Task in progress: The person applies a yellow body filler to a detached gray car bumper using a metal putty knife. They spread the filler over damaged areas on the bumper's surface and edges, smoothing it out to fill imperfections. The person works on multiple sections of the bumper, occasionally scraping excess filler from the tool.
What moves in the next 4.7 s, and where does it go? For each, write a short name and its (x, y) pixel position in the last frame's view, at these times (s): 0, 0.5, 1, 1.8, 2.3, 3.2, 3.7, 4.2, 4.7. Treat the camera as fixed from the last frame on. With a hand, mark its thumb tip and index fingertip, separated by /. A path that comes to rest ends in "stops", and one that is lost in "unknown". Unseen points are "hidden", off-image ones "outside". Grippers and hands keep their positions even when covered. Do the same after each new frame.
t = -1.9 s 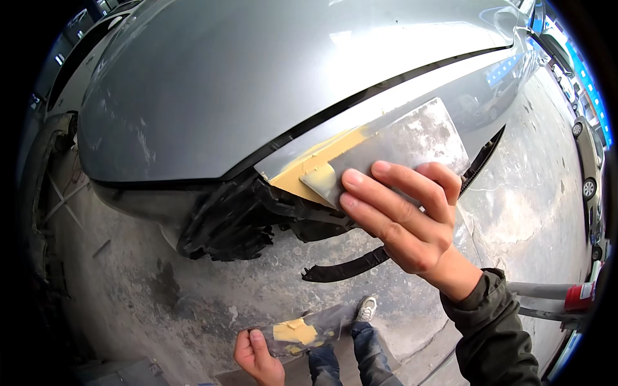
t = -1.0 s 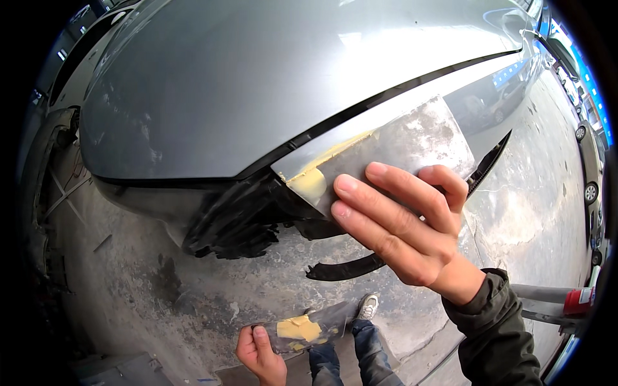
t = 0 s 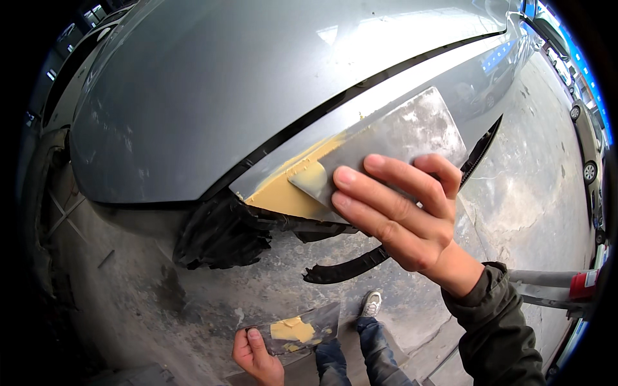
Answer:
metal putty knife blade: (384, 159) (386, 161) (393, 163) (376, 151) (393, 200) (381, 202) (352, 178) (374, 191) (404, 331)
metal palette blade with yellow filler: (295, 329) (296, 326) (295, 327) (295, 327) (295, 328) (291, 328) (290, 328) (292, 324) (335, 343)
left hand: (251, 331)/(262, 344) (253, 327)/(263, 342) (253, 328)/(263, 341) (251, 330)/(261, 341) (251, 331)/(261, 343) (247, 329)/(257, 339) (245, 330)/(256, 341) (246, 326)/(257, 336) (293, 338)/(301, 335)
right hand: (362, 205)/(348, 191) (362, 211)/(348, 202) (374, 216)/(357, 202) (355, 206)/(340, 195) (372, 254)/(354, 246) (357, 244)/(345, 236) (326, 239)/(301, 231) (351, 243)/(336, 234) (427, 336)/(408, 335)

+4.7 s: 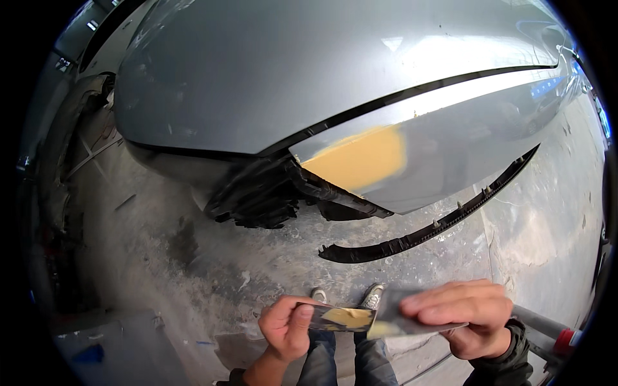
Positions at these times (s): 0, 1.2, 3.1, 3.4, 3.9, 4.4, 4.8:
metal putty knife blade: (410, 314) (336, 311) outside (79, 291) (42, 148) (64, 103) (115, 44)
metal palette blade with yellow filler: (340, 317) (288, 329) (102, 365) (69, 283) (54, 178) (59, 116) (85, 80)
left hand: (303, 304)/(311, 303) (231, 313)/(245, 322) (80, 351)/(94, 356) (67, 300)/(74, 298) (50, 187)/(53, 190) (53, 123)/(56, 125) (78, 86)/(80, 88)
right hand: (428, 325)/(414, 317) (338, 317)/(343, 308) outside (73, 280)/(81, 285) (41, 145)/(42, 146) (67, 95)/(65, 98) (115, 40)/(116, 42)

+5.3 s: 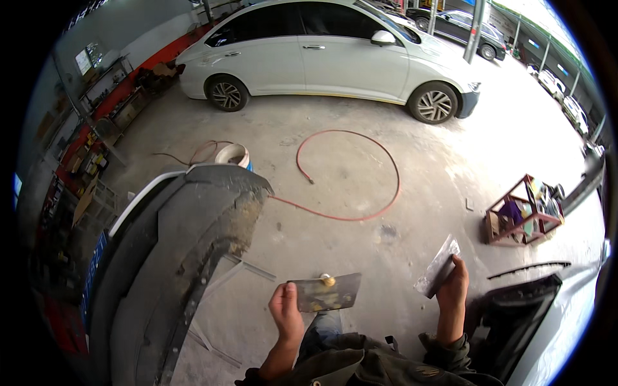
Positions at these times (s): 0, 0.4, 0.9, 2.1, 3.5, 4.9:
metal putty knife blade: (439, 267) (423, 161) (341, 80) (216, 100) (198, 143) (205, 166)
metal palette blade with yellow filler: (325, 292) (331, 145) (303, 103) (230, 111) (242, 158) (238, 179)
left hand: (287, 285)/(297, 291) (303, 140)/(308, 147) (282, 107)/(289, 109) (232, 113)/(231, 117) (245, 162)/(245, 165) (242, 184)/(241, 184)
right hand: (456, 257)/(448, 251) (428, 146)/(424, 146) (346, 74)/(340, 76) (216, 98)/(214, 100) (199, 141)/(197, 144) (212, 166)/(210, 166)

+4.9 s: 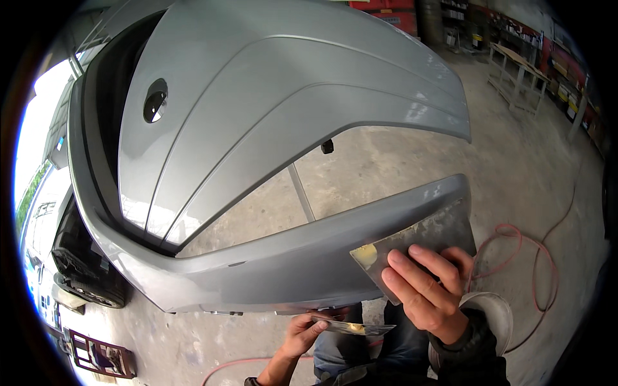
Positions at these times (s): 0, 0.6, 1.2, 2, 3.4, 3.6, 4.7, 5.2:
metal putty knife blade: (413, 251) (418, 245) (413, 235) (410, 236) (415, 238) (415, 235) (409, 238) (406, 232)
right hand: (393, 282)/(386, 272) (398, 277)/(390, 266) (387, 267)/(380, 254) (385, 268)/(378, 258) (390, 266)/(384, 257) (392, 265)/(385, 255) (385, 266)/(378, 257) (383, 265)/(375, 252)

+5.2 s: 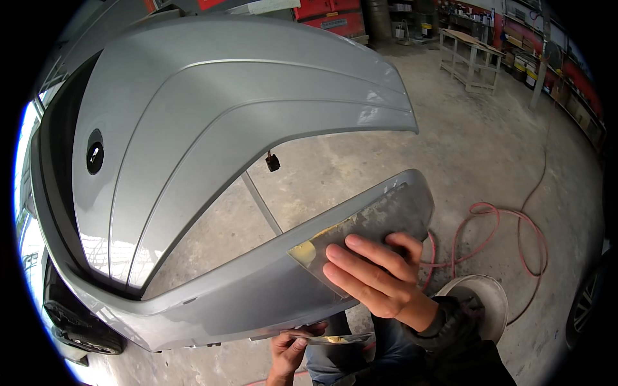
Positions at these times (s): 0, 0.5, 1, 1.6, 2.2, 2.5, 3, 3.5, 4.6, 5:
metal putty knife blade: (361, 239) (400, 263) (404, 337) (437, 265) (336, 297) (314, 354) (363, 353) (430, 302) (392, 299) (338, 268)
metal palette blade with yellow filler: (333, 339) (332, 340) (345, 363) (315, 362) (275, 377) outside (276, 366) (309, 346) (330, 358) (332, 351)
left hand: (304, 341)/(310, 337) (303, 343)/(310, 337) (312, 362)/(318, 359) (272, 365)/(277, 359) (237, 377)/(240, 371) outside/(247, 377) (233, 370)/(237, 367) (267, 361)/(272, 353) (293, 357)/(299, 353) (303, 346)/(312, 343)
right hand: (343, 277)/(330, 267) (383, 294)/(376, 285) (412, 338)/(404, 330) (447, 242)/(443, 257) (343, 277)/(365, 300) (340, 358)/(352, 352) (396, 341)/(380, 338) (443, 306)/(437, 296) (369, 343)/(358, 337) (319, 307)/(306, 295)

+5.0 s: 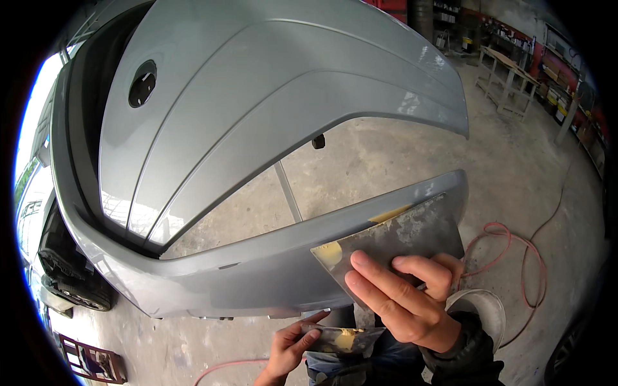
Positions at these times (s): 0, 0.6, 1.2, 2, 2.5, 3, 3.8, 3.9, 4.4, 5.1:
metal putty knife blade: (391, 251) (390, 250) (386, 251) (397, 258) (410, 302) (365, 293) (416, 310) (442, 293) (396, 323) (420, 229)
metal palette blade with yellow filler: (343, 340) (337, 333) (338, 329) (336, 329) (335, 328) (318, 329) (320, 331) (332, 320) (338, 313) (349, 327)
left hand: (316, 331)/(324, 330) (311, 326)/(317, 324) (311, 326)/(316, 323) (311, 323)/(316, 321) (310, 324)/(312, 326) (310, 324)/(308, 333) (281, 336)/(286, 329) (286, 330)/(289, 318) (292, 328)/(297, 321) (322, 324)/(331, 320)
right hand: (364, 288)/(356, 274) (362, 288)/(355, 274) (357, 288)/(350, 274) (376, 299)/(368, 287) (426, 301)/(427, 296) (378, 278)/(391, 297) (433, 324)/(422, 317) (434, 323)/(429, 316) (383, 352)/(374, 347) (392, 268)/(387, 258)

